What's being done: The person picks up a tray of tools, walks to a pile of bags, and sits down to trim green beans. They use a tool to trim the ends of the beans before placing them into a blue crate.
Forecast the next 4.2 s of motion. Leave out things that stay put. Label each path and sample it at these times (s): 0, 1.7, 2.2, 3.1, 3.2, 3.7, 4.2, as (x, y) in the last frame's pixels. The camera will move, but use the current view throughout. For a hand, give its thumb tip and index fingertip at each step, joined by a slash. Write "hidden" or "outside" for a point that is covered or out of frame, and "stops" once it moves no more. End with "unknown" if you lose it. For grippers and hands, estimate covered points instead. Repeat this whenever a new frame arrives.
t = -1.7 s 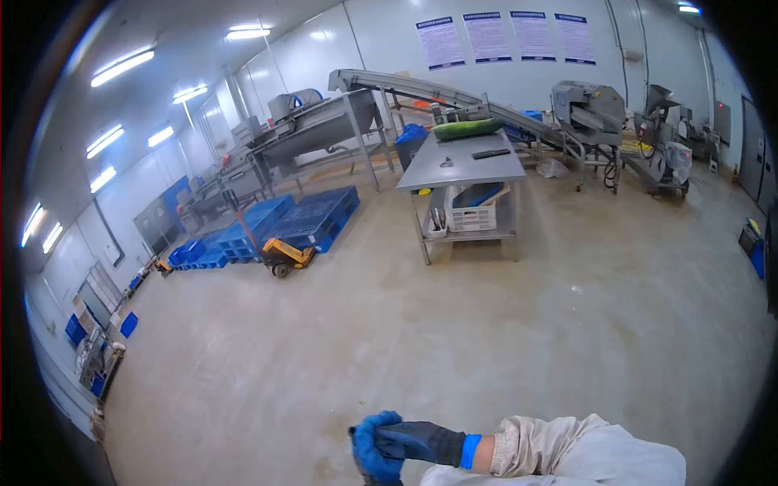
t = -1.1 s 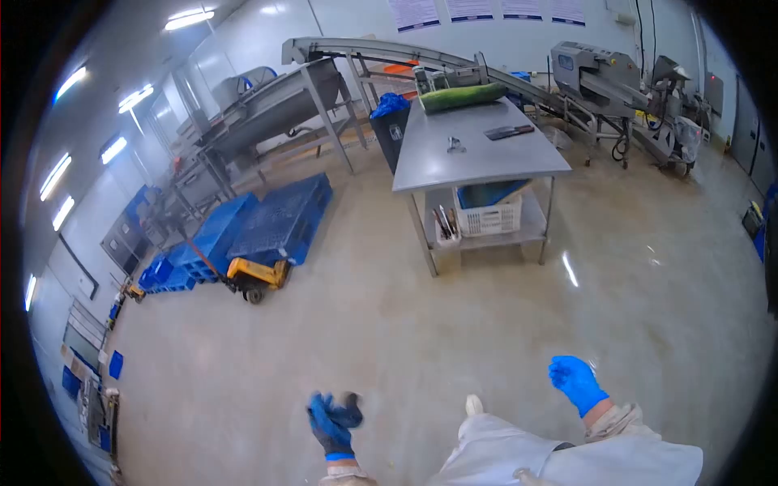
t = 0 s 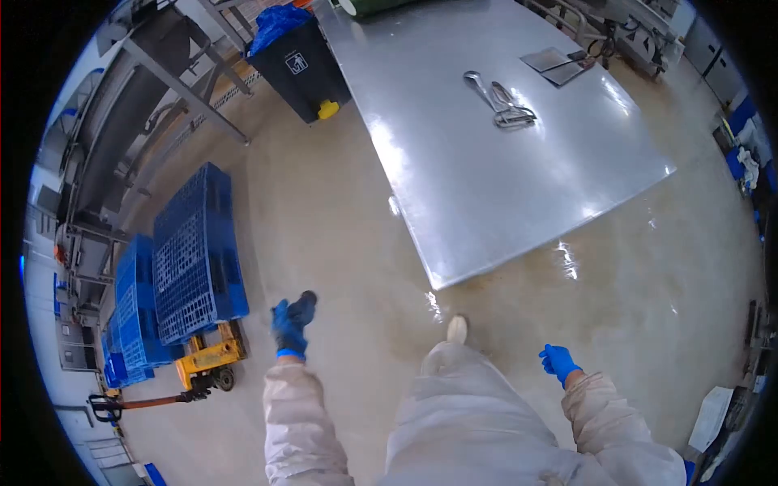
white tray of tools: hidden (511, 324) (636, 320) (476, 107) (476, 110) (467, 97) (460, 92)
left hand: (286, 301)/(304, 299) (322, 271)/(323, 270) (337, 151)/(345, 147) (420, 95)/(431, 76) (425, 87)/(434, 70) stops
right hand: (543, 350)/(539, 358) (512, 355)/(519, 348) (637, 379)/(644, 371) (519, 155)/(533, 151) (505, 158)/(512, 150) (483, 173)/(484, 173) (494, 145)/(495, 148)

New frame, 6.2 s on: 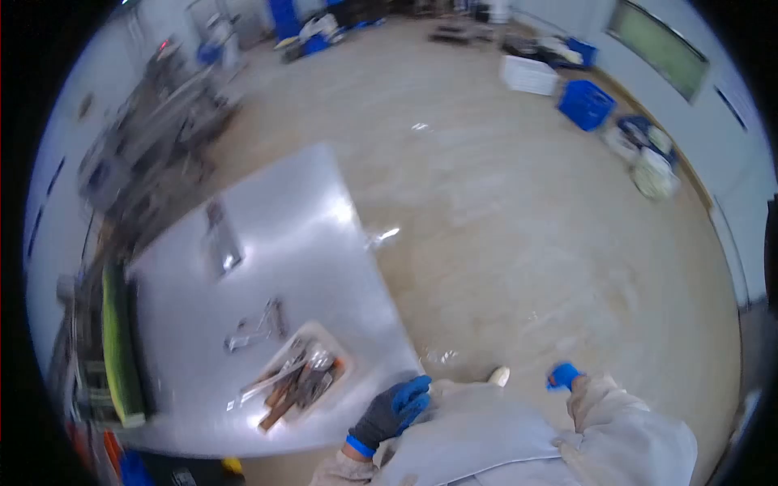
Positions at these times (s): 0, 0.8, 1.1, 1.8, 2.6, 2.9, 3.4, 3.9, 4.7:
orange thumb cutter: (551, 379) hidden hidden (658, 171) (648, 150) (648, 126) (637, 125) (634, 119) (627, 77)
left hand: (425, 401)/(426, 383) (514, 237)/(507, 239) (562, 189)/(562, 189) (578, 150)/(575, 150) (596, 98)/(594, 101) (585, 95)/(582, 98) (618, 96)/(615, 98) (638, 105)/(637, 106) (643, 101)/(642, 107)
right hand: (549, 391)/(551, 387) (605, 338)/(603, 342) (617, 342)/(615, 349) (657, 170)/(656, 172) (647, 147)/(646, 150) (648, 122)/(646, 125) (639, 123)/(634, 124) (636, 119)/(631, 118) (628, 77)/(626, 77)

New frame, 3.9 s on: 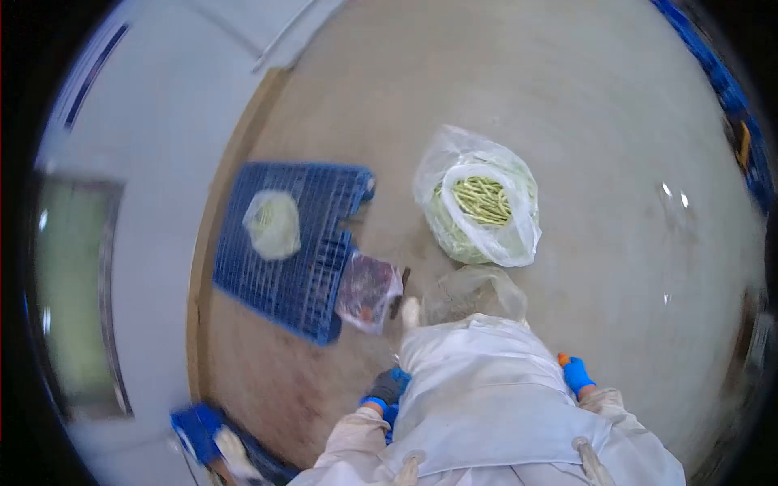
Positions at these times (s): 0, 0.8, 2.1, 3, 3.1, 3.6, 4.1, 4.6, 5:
orange thumb cutter: (563, 360) (360, 481) hidden (448, 389) (433, 411) (430, 413) (437, 390) stops
blue plastic crate: (390, 419) (390, 419) (390, 419) (390, 419) (445, 440) (456, 433) (481, 414) stops
left hand: (409, 377)/(406, 376) (385, 377)/(410, 365) (427, 292)/(424, 293) (454, 281)/(461, 285) (449, 277)/(457, 280) (438, 187)/(447, 182) (493, 225)/(508, 213) (480, 219)/(490, 206) (485, 208)/(494, 199)
right hand: (558, 356)/(559, 368) (363, 481)/(354, 477) (363, 320)/(365, 322) (450, 388)/(457, 399) (436, 410)/(440, 430) (432, 414)/(431, 418) (440, 389)/(436, 395) stops

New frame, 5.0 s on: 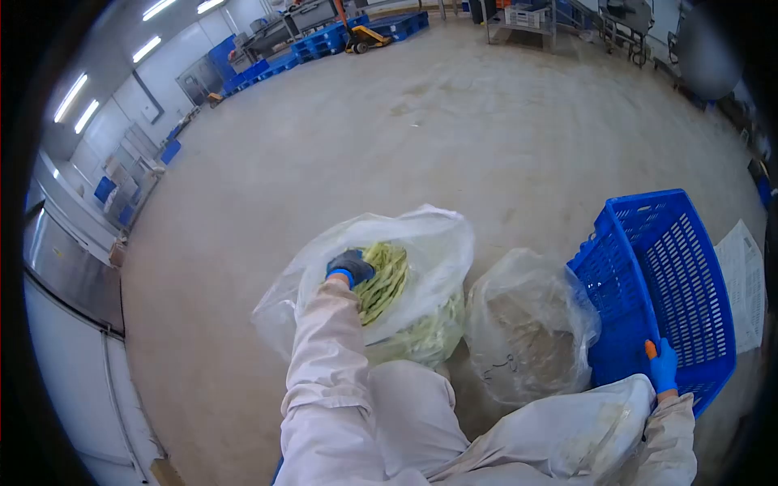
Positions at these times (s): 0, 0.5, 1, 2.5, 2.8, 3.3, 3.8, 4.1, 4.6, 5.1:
orange thumb cutter: (650, 349) (651, 349) (666, 323) (572, 343) (547, 365) (546, 377) (551, 376) (550, 361) (541, 360) (538, 357)
blue plastic crate: (654, 295) (658, 298) (670, 312) (681, 316) stops
bunch of green beans: (367, 262) (320, 252) (306, 241) (473, 308) (480, 313) (487, 317) (483, 313) (491, 319) (478, 311) (477, 311)
left hand: (371, 269)/(362, 258) (327, 260)/(334, 247) (294, 227)/(299, 202) (462, 295)/(461, 279) (474, 301)/(475, 282) (481, 305)/(484, 278) (471, 301)/(474, 277) (482, 305)/(481, 280) (471, 299)/(463, 278) (475, 300)/(467, 282)
right hand: (649, 345)/(657, 351) (650, 344)/(657, 350) (665, 321)/(675, 296) (574, 332)/(579, 312) (541, 365)/(533, 351) (544, 373)/(535, 359) (546, 372)/(533, 363) (545, 361)/(536, 359) (536, 359)/(532, 351) (538, 355)/(537, 347)

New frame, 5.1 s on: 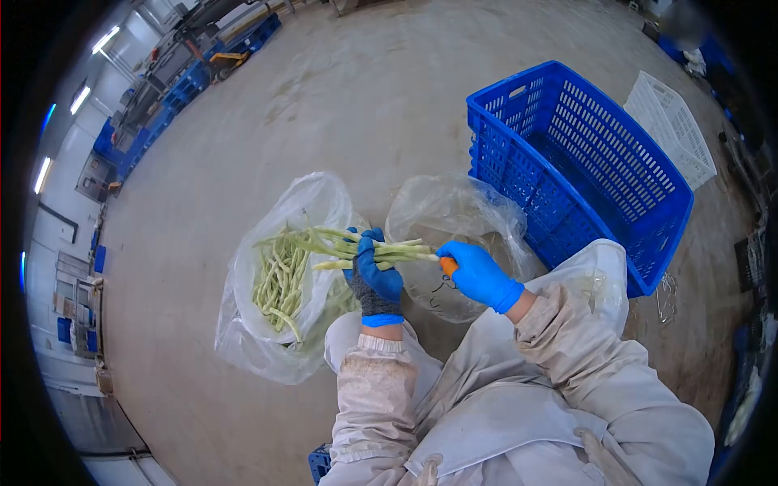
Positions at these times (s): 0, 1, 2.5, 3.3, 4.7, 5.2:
orange thumb cutter: (447, 265) (511, 203) (477, 236) (524, 246) (457, 276) (441, 280)
bunch of green beans: (374, 250) (424, 261) (423, 266) (373, 256) stops
left hand: (366, 242)/(356, 231) (432, 257)/(442, 238) (440, 265)/(444, 252) (351, 241)/(357, 227) (354, 246)/(365, 228) (356, 246)/(367, 228)
right hand: (445, 263)/(442, 257) (513, 201)/(506, 188) (472, 228)/(458, 226) (520, 240)/(514, 223) (450, 275)/(440, 263) (433, 276)/(428, 268)

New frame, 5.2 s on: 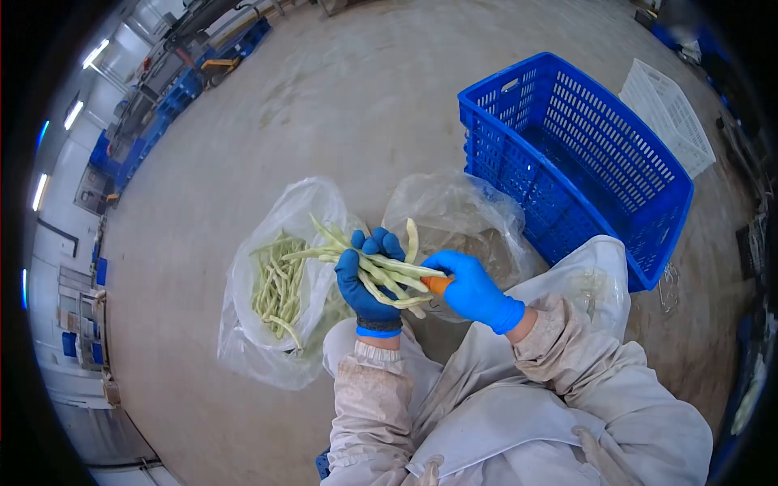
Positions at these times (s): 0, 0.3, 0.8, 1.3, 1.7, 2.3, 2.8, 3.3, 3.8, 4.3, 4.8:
orange thumb cutter: (436, 284) (437, 272) (445, 263) (429, 286) (459, 282) (478, 237) (475, 254) (479, 292) (499, 240) (488, 267) (473, 267)
bunch of green beans: (372, 262) (384, 263) (386, 255) (378, 265) (371, 260) (385, 262) (389, 260) (421, 268) (415, 264) (406, 265) (414, 268)
left hand: (348, 253)/(358, 235) (359, 252)/(371, 232) (364, 245)/(371, 228) (365, 251)/(376, 246) (357, 242)/(362, 236) (368, 247)/(381, 227) (376, 251)/(394, 231) (418, 255)/(435, 246) (412, 258)/(428, 247) (412, 275)/(424, 257) (436, 289)/(451, 271)
right hand: (427, 280)/(423, 272) (427, 271)/(421, 263) (433, 262)/(421, 258) (421, 284)/(411, 281) (452, 281)/(446, 272) (474, 241)/(457, 220) (466, 255)/(454, 251) (473, 300)/(459, 298) (493, 235)/(480, 223) (477, 267)/(461, 246) (473, 269)/(462, 261)

